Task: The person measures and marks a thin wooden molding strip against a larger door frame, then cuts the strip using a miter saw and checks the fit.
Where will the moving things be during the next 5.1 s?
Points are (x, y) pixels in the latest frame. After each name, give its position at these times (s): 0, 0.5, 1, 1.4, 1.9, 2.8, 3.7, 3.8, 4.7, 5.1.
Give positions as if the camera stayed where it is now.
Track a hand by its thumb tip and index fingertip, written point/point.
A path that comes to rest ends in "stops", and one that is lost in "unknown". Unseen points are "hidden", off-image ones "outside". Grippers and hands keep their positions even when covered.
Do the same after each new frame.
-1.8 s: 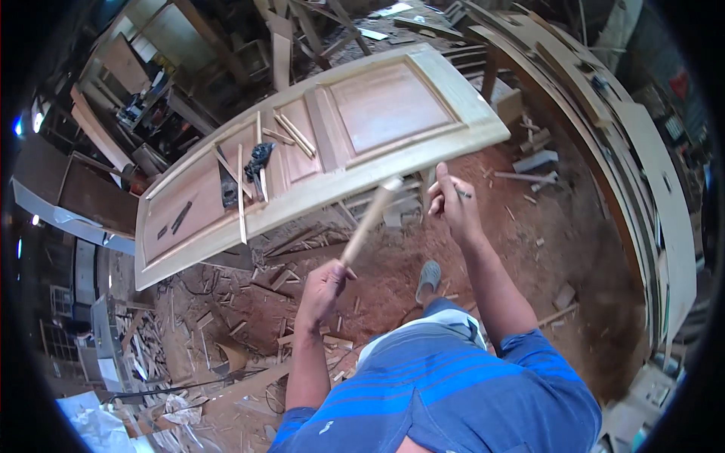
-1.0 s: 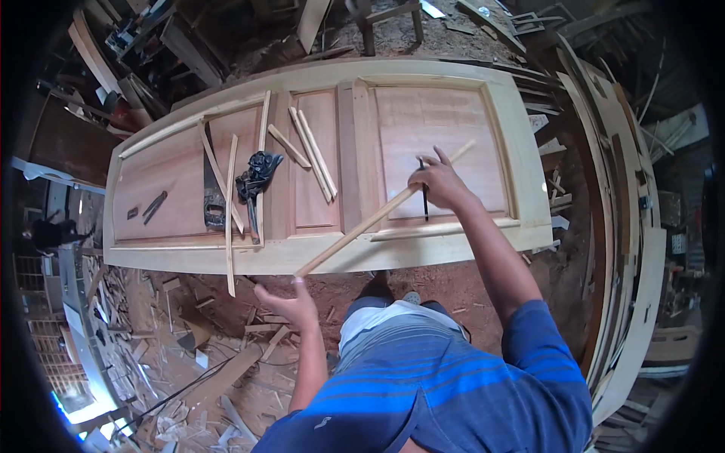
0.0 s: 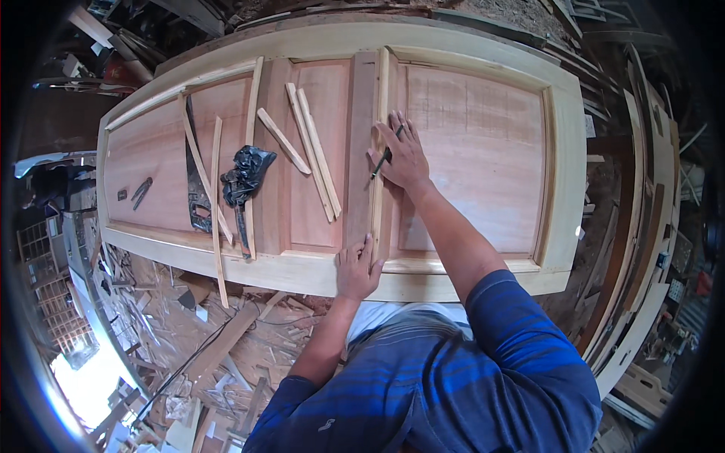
thin wooden molding strip: (379, 159) (385, 161) (385, 176) (385, 180) (384, 176) (385, 151) (386, 145) (385, 146) (388, 151) (386, 155)
dark green pencil: (385, 154) (389, 151) (391, 147) (391, 147) (389, 147) (387, 154) (394, 99) (394, 100) (392, 102) (390, 94)
left hand: (380, 259)/(367, 235) (386, 274)/(378, 252) (382, 274)/(380, 254) (379, 273)/(381, 256) (377, 274)/(378, 257) (385, 224)/(380, 187) (386, 231)/(379, 200) (385, 231)/(378, 200) (387, 231)/(381, 196) (383, 228)/(379, 188)
right hand: (374, 149)/(381, 121) (384, 143)/(386, 120) (384, 142)/(386, 120) (383, 141)/(386, 119) (383, 144)/(387, 119) (384, 150)/(390, 121) (385, 95)/(399, 73) (384, 95)/(397, 72) (385, 96)/(393, 74) (383, 91)/(395, 70)

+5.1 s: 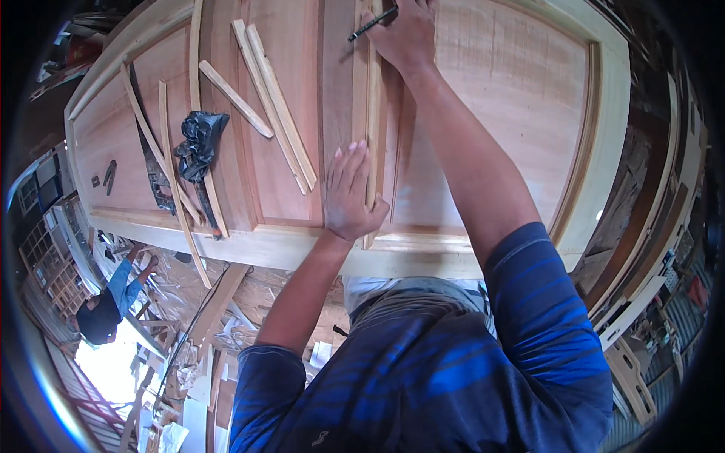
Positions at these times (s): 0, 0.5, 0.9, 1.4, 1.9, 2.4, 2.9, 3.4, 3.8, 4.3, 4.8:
thin wooden molding strip: (375, 104) (376, 117) (375, 120) (373, 121) (374, 119) (371, 114) (372, 105) (371, 92) (364, 94) (362, 94) (365, 99)
dark green pencil: (379, 19) hidden hidden hidden (437, 77) (447, 74) (450, 71) (448, 75) (448, 77) (447, 75) (443, 67)
right hand: (369, 14)/outside (379, 12)/outside (378, 9)/outside (375, 15)/outside (461, 70)/(482, 39) (452, 73)/(474, 46) (436, 77)/(460, 40) (431, 78)/(458, 44) (429, 80)/(455, 45) (430, 78)/(455, 45) (426, 71)/(452, 39)

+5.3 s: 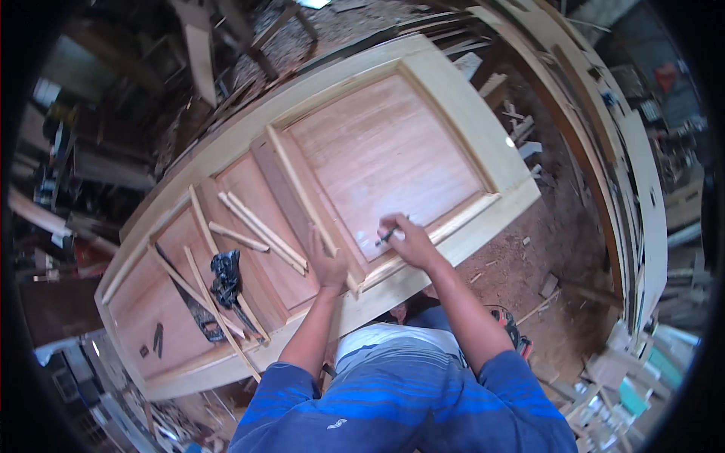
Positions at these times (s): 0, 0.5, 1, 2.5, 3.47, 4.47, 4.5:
thin wooden molding strip: (309, 208) (519, 256) (554, 375) (493, 411) (443, 379) (443, 355) (444, 355)
dark green pencil: (391, 232) (514, 291) (529, 386) hidden hidden hidden hidden
red and gray miter saw: (509, 331) (509, 331) (509, 331) (509, 331) (496, 341) (488, 350) (489, 350)
left hand: (339, 249)/(319, 225) (426, 320)/(450, 303) (546, 380)/(553, 368) (497, 412)/(490, 412) (447, 378)/(444, 377) (457, 353)/(448, 356) (455, 353)/(447, 356)
right hand: (382, 233)/(385, 221) (522, 282)/(519, 268) (539, 381)/(538, 376) (544, 399)/(531, 403) (533, 329)/(531, 325) (526, 354)/(520, 350) (525, 354)/(518, 350)

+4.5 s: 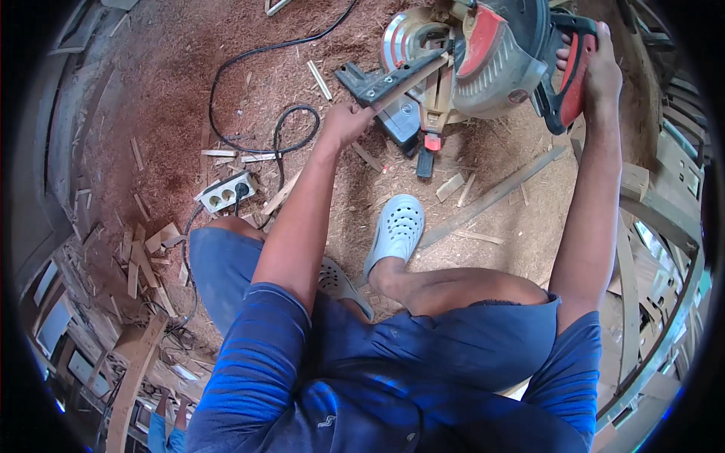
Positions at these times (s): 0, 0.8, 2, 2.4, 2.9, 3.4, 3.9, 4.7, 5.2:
thin wooden molding strip: (347, 122) (357, 130) (358, 128) (356, 131) (355, 130) (356, 130) (356, 131) (357, 132) (322, 135)
red and gray miter saw: (473, 62) (478, 79) (478, 79) (474, 67) (473, 68) (472, 69) (472, 72) (471, 74) (480, 32)
left hand: (378, 108)/(362, 126) (383, 109)/(375, 112) (385, 108)/(377, 113) (382, 112)/(374, 115) (381, 110)/(373, 114) (381, 110)/(374, 114) (381, 110)/(374, 113) (382, 111)/(374, 114) (331, 131)/(320, 140)
right hand: (597, 23)/(565, 34) (604, 80)/(569, 73) (600, 106)/(565, 96) (587, 108)/(551, 102) (586, 113)/(549, 104) (583, 117)/(546, 106) (577, 120)/(543, 110) (574, 123)/(541, 110) (588, 4)/(564, 30)

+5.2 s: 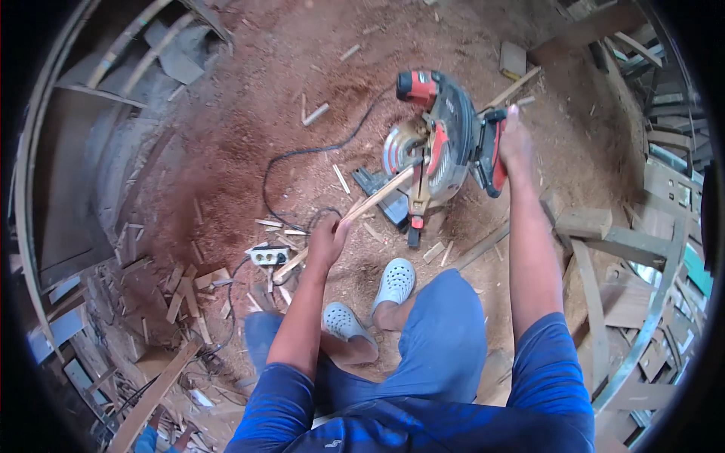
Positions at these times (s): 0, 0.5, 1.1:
red and gray miter saw: (439, 147) (453, 114) (453, 114)
right hand: (513, 107)/(501, 128) (459, 214)/(461, 182) unknown

